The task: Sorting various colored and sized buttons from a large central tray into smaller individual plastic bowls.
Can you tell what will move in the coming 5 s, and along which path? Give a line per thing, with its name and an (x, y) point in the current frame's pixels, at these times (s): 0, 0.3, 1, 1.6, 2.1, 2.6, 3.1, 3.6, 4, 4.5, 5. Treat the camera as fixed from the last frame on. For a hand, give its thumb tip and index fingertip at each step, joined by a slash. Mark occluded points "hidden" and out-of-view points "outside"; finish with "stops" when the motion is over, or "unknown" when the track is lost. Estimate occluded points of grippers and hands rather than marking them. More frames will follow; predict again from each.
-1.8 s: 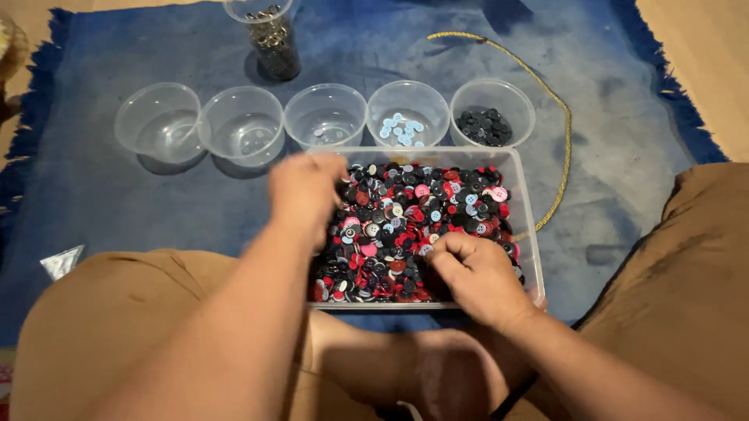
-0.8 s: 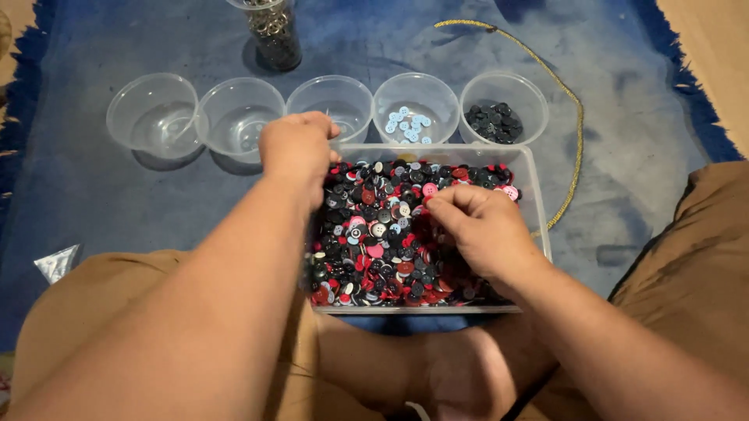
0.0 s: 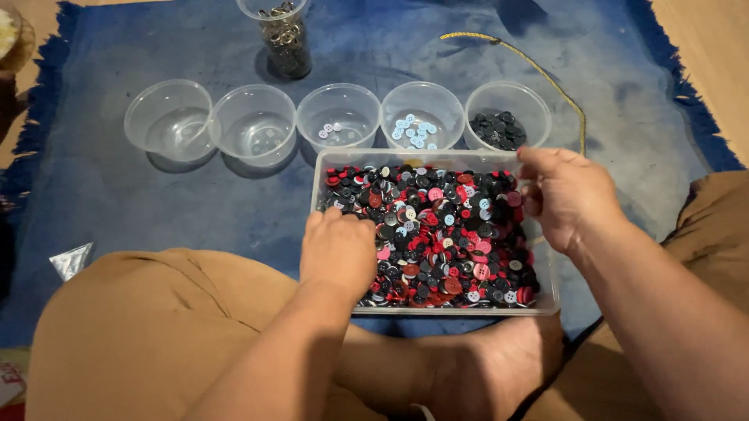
left hand: (360, 240)/(362, 244) (362, 242)/(370, 249) (405, 279)/(407, 272) (389, 267)/(397, 266) (398, 281)/(402, 273) (360, 234)/(374, 227) (378, 248)/(380, 233) (395, 276)/(394, 280) (409, 291)/(395, 284) (390, 284)/(381, 286) (383, 260)/(391, 270)
right hand: (529, 152)/(534, 162) (473, 198)/(476, 205) (427, 276)/(421, 263) (420, 287)/(417, 275) (433, 268)/(437, 269) (495, 198)/(485, 186) (500, 184)/(491, 174) (427, 292)/(431, 280) (458, 246)/(456, 245) (474, 204)/(468, 193) (463, 261)/(464, 257)

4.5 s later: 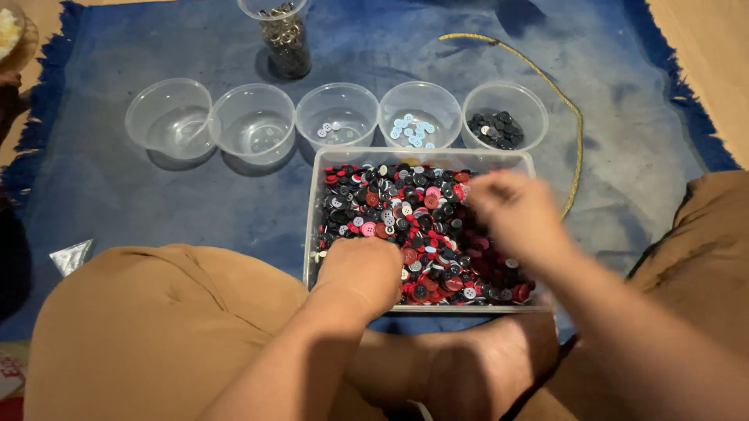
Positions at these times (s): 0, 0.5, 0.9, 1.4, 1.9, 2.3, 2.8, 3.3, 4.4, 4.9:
left hand: (391, 282)/(382, 283) (384, 258)/(392, 267) (393, 268)/(400, 259) (399, 274)/(403, 256) (397, 272)/(405, 263) (408, 265)/(405, 248) (398, 261)/(408, 249) (402, 242)/(406, 242) (405, 268)/(406, 253) (424, 278)/(417, 277)
right hand: (475, 203)/(469, 193) (463, 260)/(465, 256) (435, 273)/(430, 263) (421, 279)/(408, 271) (438, 270)/(429, 268) (427, 220)/(424, 204) (458, 226)/(444, 216) (461, 190)/(452, 178) (427, 285)/(412, 257) (425, 272)/(417, 240)

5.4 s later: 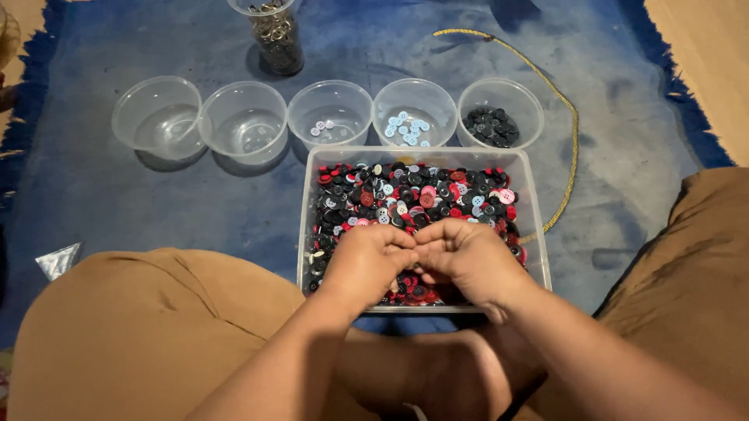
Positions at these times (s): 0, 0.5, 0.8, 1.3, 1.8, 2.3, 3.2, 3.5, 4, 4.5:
cream-faced dark button: hidden hidden (526, 121) (494, 133) stops
small grey-lavender button: hidden hidden hidden hidden hidden hidden hidden (392, 259) (403, 250) (413, 242)
left hand: (408, 260)/(411, 246) (394, 245)/(407, 233) (361, 249)/(373, 242) (372, 281)/(369, 278) (367, 299)/(363, 286) (378, 240)/(379, 243) (393, 254)/(383, 265) (389, 241)/(390, 256) (393, 259)/(397, 256) (405, 247)/(405, 244)
right hand: (416, 258)/(415, 241) (444, 235)/(436, 219) (539, 94)/(536, 96) (414, 281)/(413, 272) (432, 267)/(433, 265) (413, 255)/(403, 256) (387, 272)/(391, 260) (397, 260)/(399, 256) (407, 262)/(402, 256) (415, 251)/(412, 233)

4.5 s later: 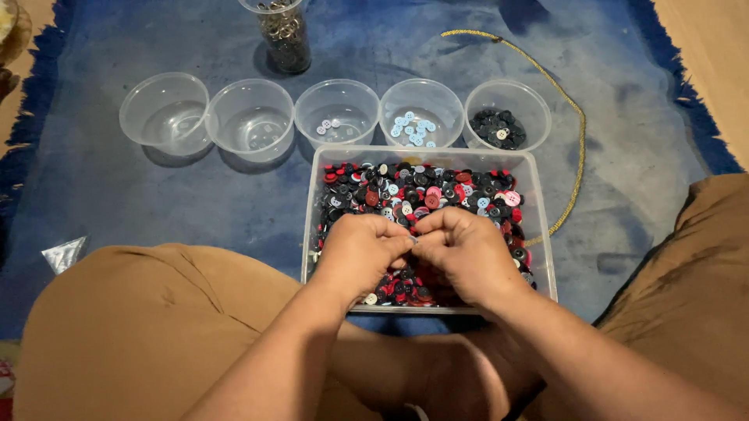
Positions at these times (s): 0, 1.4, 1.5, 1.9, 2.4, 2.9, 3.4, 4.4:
small grey-lavender button: (414, 240) (340, 113) stops
small black button: hidden (323, 126) (323, 126) hidden hidden hidden hidden (491, 90)
left hand: (408, 246)/(409, 242) (353, 178)/(353, 180) (348, 163)/(348, 166) (326, 137)/(329, 137) (326, 118)/(331, 110) (317, 106)/(309, 113) (328, 107)/(322, 117) (482, 107)/(488, 91)
right hand: (418, 249)/(416, 232) (406, 280)/(411, 277) (409, 279)/(411, 273) (413, 268)/(409, 260) (418, 258)/(414, 247) (417, 250)/(416, 241) (416, 252)/(414, 243) (422, 257)/(422, 248)

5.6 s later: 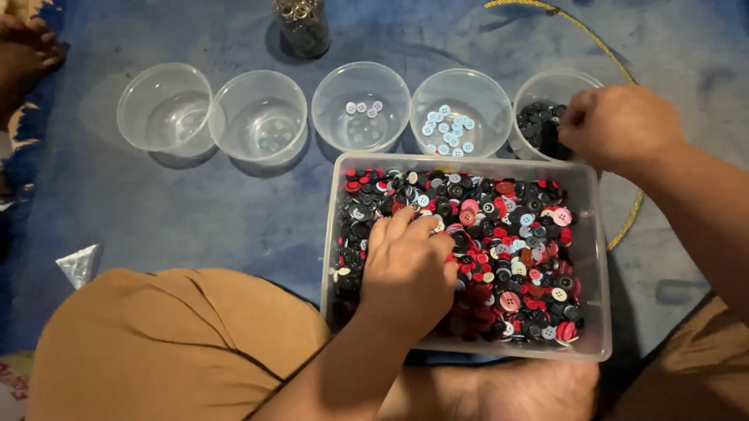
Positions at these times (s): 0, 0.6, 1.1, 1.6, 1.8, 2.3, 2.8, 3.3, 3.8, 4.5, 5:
left hand: (447, 263)/(446, 253) (457, 298)/(461, 296) (498, 341)/(484, 302) (508, 323)/(511, 276) (418, 268)/(417, 234) (431, 303)/(441, 289) (434, 300)/(440, 286) (448, 301)/(445, 293) (424, 304)/(444, 296) (452, 262)/(448, 242) (458, 286)/(462, 265)
right hand: (581, 133)/(578, 133) (545, 225)/(535, 221) (524, 287)/(521, 286) (530, 287)/(517, 277) (527, 273)/(513, 259) (509, 283)/(504, 275) (518, 291)/(504, 283) (505, 285)/(509, 288) (583, 151)/(579, 156) (464, 268)/(458, 258) (479, 296)/(474, 292)

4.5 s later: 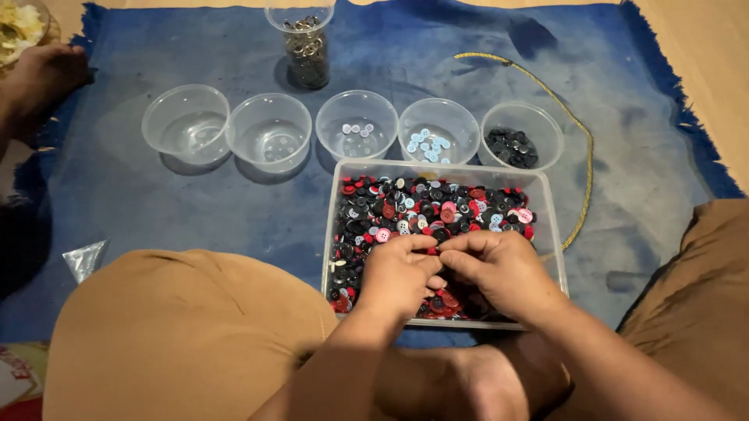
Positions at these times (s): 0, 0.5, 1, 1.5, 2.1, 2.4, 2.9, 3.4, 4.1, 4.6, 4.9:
left hand: (435, 260)/(431, 245) (441, 283)/(444, 266) (436, 275)/(434, 261) (408, 291)/(409, 285) (411, 278)/(417, 281) (415, 280)/(420, 283) (406, 264)/(415, 280) (405, 278)/(410, 267) (401, 269)/(407, 263) (414, 299)/(415, 300) (422, 280)/(419, 295)
right hand: (447, 262)/(440, 255) (460, 288)/(456, 286) (482, 251)/(477, 250) (504, 186)/(500, 171) (461, 270)/(456, 269) (427, 289)/(416, 278) (430, 286)/(417, 281) (429, 285)/(418, 276) (457, 281)/(441, 276) (434, 298)/(432, 295) (431, 290)/(427, 277)

